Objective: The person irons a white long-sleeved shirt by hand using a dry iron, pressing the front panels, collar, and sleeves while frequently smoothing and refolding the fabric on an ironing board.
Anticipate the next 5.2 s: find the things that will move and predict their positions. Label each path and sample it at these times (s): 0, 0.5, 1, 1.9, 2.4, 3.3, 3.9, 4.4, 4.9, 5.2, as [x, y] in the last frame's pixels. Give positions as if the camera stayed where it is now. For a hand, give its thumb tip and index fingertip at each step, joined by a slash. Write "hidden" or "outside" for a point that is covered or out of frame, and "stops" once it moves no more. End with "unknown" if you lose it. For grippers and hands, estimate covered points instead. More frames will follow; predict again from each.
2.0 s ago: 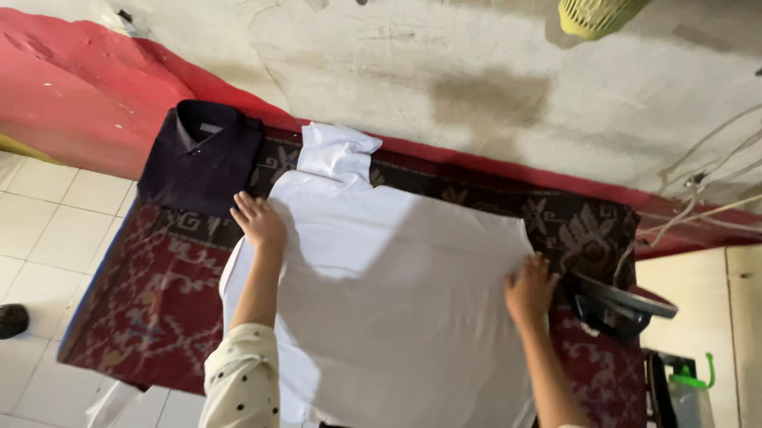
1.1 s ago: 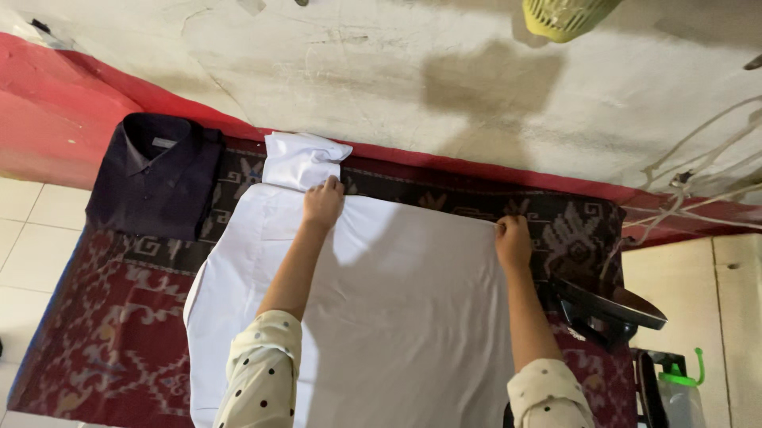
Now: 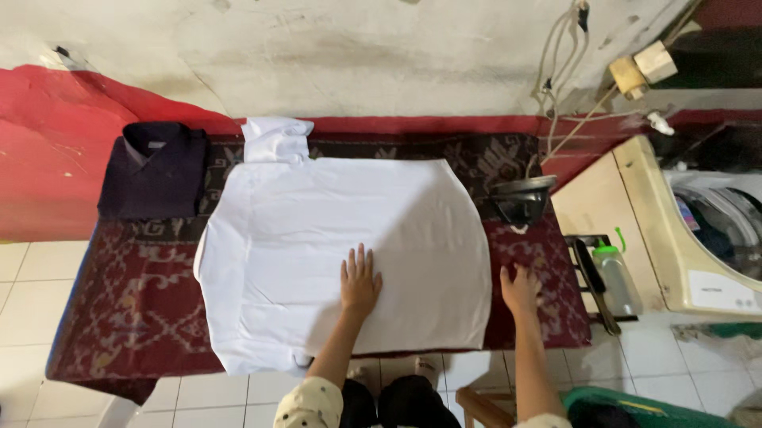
white shirt: [339, 256] [339, 256] [339, 256] [339, 256] [333, 248] [335, 240] [333, 247] [336, 243] [336, 246] [344, 248]
black corded iron: [520, 200] [531, 199] [525, 187] [383, 304] [326, 304] [299, 309] [280, 314] [319, 312] [306, 316] [399, 305]
left hand: [379, 273]/[368, 248] [398, 287]/[378, 268] [398, 305]/[376, 287] [247, 343]/[216, 358] [229, 346]/[231, 352] [234, 341]/[238, 343] [216, 340]/[217, 346] [210, 308]/[209, 315] [206, 311]/[206, 320] [212, 314]/[210, 320]
right hand: [499, 268]/[516, 260] [524, 214]/[536, 206] [521, 192]/[526, 191] [367, 302]/[381, 290] [315, 303]/[330, 288] [291, 308]/[305, 292] [275, 313]/[288, 296] [316, 309]/[332, 298] [302, 315]/[319, 303] [398, 298]/[414, 291]

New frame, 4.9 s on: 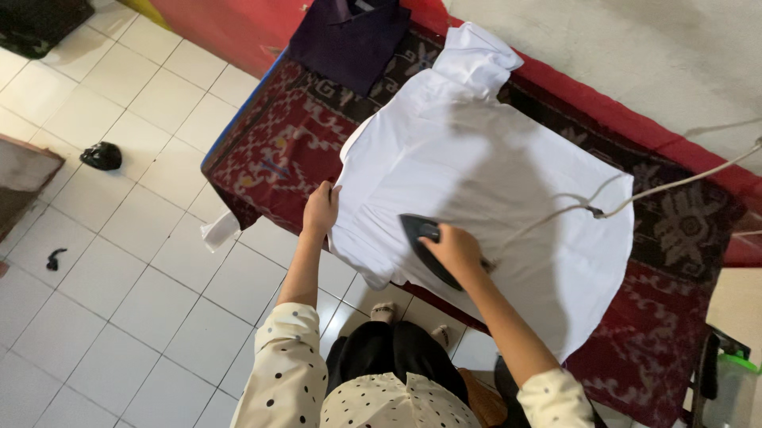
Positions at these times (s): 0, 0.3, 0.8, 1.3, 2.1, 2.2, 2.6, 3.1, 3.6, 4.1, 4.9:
white shirt: [479, 200] [480, 205] [493, 213] stops
black corded iron: [435, 248] [523, 292] [477, 270] [559, 324] [522, 273] [527, 273] [568, 293] [461, 216] [576, 282] [543, 251] [616, 266]
left hand: [339, 186]/[332, 194] [339, 192]/[333, 195] [401, 233]/[397, 217] [409, 235]/[401, 214] [410, 210]/[406, 193] [410, 203]/[404, 183] [393, 195]/[396, 177] [384, 188]/[390, 176] [389, 188]/[395, 176] [432, 195]/[436, 174] [455, 195]/[452, 176]
right hand: [421, 243]/[439, 242] [514, 283]/[531, 286] [462, 262]/[480, 260] [550, 312]/[567, 311] [508, 269]/[525, 265] [511, 267]/[528, 262] [560, 283]/[578, 282] [445, 208]/[460, 204] [568, 270]/[586, 271] [529, 244]/[545, 237] [610, 256]/[626, 263]

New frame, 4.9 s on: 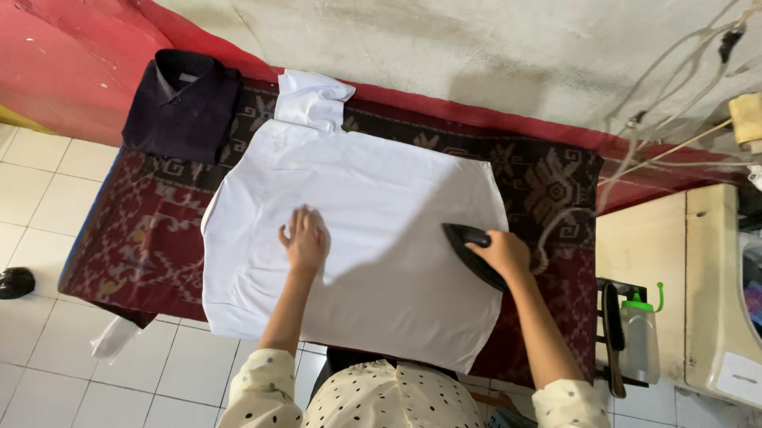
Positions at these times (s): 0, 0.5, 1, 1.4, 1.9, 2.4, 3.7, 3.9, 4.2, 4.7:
black corded iron: [479, 253] [422, 213] [495, 217] [435, 201] [450, 198] [521, 216] [516, 191] [501, 194] [429, 204] [344, 185]
left hand: [318, 230]/[309, 213] [331, 228]/[329, 212] [335, 222]/[325, 204] [330, 211]/[325, 192] [336, 205]/[333, 187] [339, 203]/[333, 189] [333, 205]/[331, 184] [323, 202]/[321, 182] [262, 200]/[235, 186] [245, 164]/[238, 169]
right hand: [469, 245]/[488, 247] [404, 206]/[420, 200] [485, 208]/[505, 209] [419, 199]/[433, 189] [434, 187]/[451, 183] [509, 198]/[533, 200] [505, 169]/[530, 167] [490, 181]/[511, 184] [416, 196]/[435, 189] [327, 183]/[347, 171]

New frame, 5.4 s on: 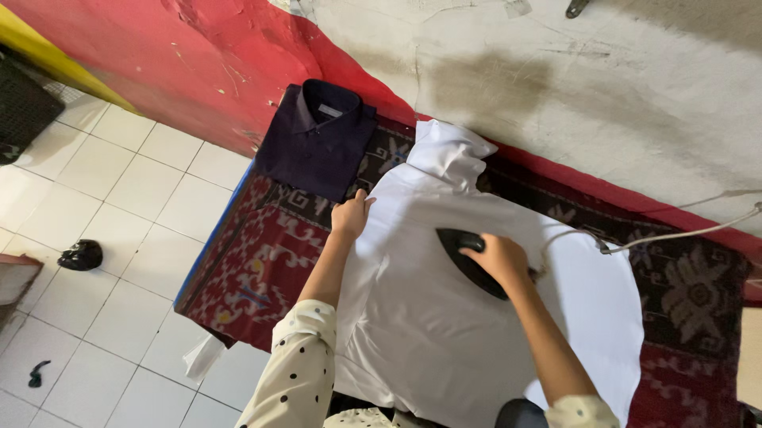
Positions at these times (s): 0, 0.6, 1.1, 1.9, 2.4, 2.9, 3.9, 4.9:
black corded iron: [476, 262] [428, 255] [491, 280] [451, 264] [509, 254] [444, 205] [505, 264] [478, 275]
left hand: [373, 198]/[362, 200] [363, 193]/[351, 195] [365, 194]/[353, 196] [365, 198]/[356, 203] [371, 191]/[365, 194] [370, 191]/[367, 191] [348, 220]/[332, 216] [340, 307]/[325, 314]
right hand: [461, 251]/[482, 247] [415, 253]/[435, 244] [478, 275]/[497, 268] [437, 263]/[455, 255] [495, 243]/[515, 241] [429, 202]/[447, 193] [491, 257]/[510, 250] [461, 265]/[484, 261]

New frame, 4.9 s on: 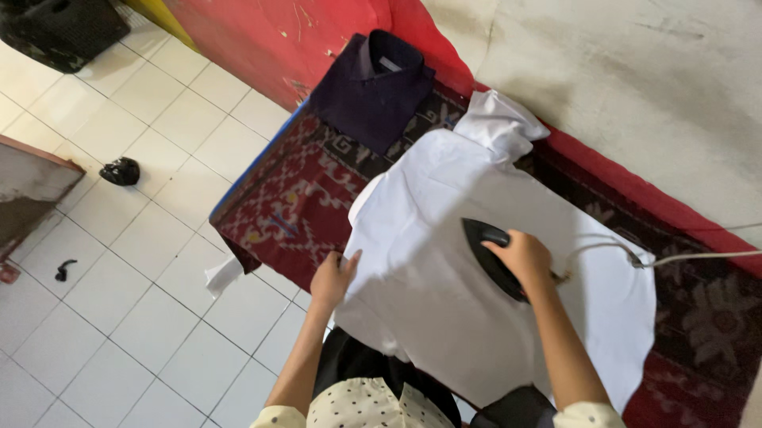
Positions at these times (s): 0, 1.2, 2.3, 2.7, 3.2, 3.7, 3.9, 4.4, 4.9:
white shirt: [482, 279] [495, 286] [498, 277] [501, 282] [497, 282] [486, 272] [486, 264] [486, 257] [486, 256]
black corded iron: [499, 257] [423, 292] [375, 271] [412, 272] [446, 298] [448, 227] [423, 203] [463, 198] [414, 179]
left hand: [359, 255]/[342, 261] [338, 269]/[333, 277] [350, 291]/[345, 294] [349, 294]/[344, 295] [365, 239]/[346, 230] [363, 222]/[358, 224] [361, 217]/[358, 221] stops
right hand: [485, 243]/[507, 246] [407, 278]/[428, 268] [360, 254]/[380, 250] [400, 255]/[423, 251] [435, 279]/[459, 285] [438, 221]/[458, 216] [407, 200]/[424, 189] [448, 194]/[469, 189] [395, 167]/[412, 161]

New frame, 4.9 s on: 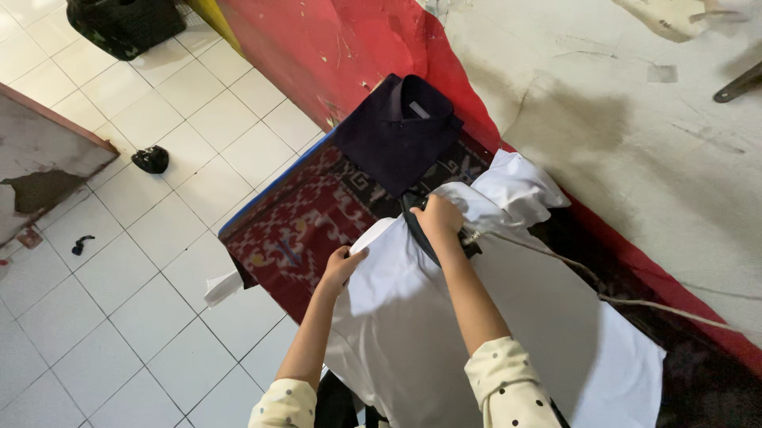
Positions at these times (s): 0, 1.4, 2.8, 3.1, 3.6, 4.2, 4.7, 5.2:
white shirt: [488, 321] [491, 356] [491, 356] [491, 356] [497, 358] [489, 357] [494, 362] [508, 333]
black corded iron: [429, 228] outside outside outside stops
left hand: [366, 252]/[360, 256] [477, 357]/[479, 328] [499, 396]/[506, 378] [443, 373]/[444, 352] [355, 332]/[350, 314] [340, 310]/[331, 305] [350, 290]/[346, 300] [413, 273]/[406, 271]
right hand: [413, 211]/[430, 208] [608, 399]/[627, 423] outside outside outside outside outside outside

